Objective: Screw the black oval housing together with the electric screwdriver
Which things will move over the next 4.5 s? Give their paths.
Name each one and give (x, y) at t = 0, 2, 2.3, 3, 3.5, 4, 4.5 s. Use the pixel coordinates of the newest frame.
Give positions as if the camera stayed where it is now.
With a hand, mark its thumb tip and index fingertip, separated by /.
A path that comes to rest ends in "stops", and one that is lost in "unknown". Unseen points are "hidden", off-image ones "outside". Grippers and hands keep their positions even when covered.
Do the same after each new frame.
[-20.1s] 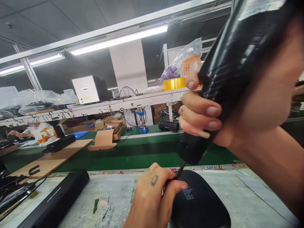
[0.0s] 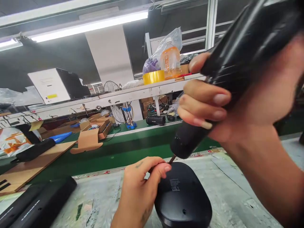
black electric screwdriver: (233, 73) (161, 86) (167, 95) (208, 61) (219, 57) (230, 74) (211, 85)
right hand: (295, 39)/(179, 83) (164, 56)/(156, 100) (189, 41)/(155, 97) outside/(192, 51) unknown

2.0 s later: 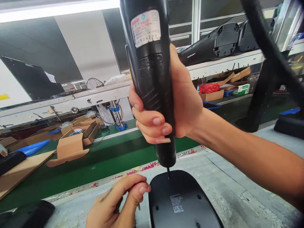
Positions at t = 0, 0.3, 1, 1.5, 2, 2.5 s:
black electric screwdriver: (153, 76) (163, 88) hidden hidden hidden (232, 68)
black oval housing: (181, 204) (181, 204) (181, 204) (181, 204) (183, 212) (183, 211)
right hand: (155, 29)/(148, 95) (192, 3)/(146, 90) unknown

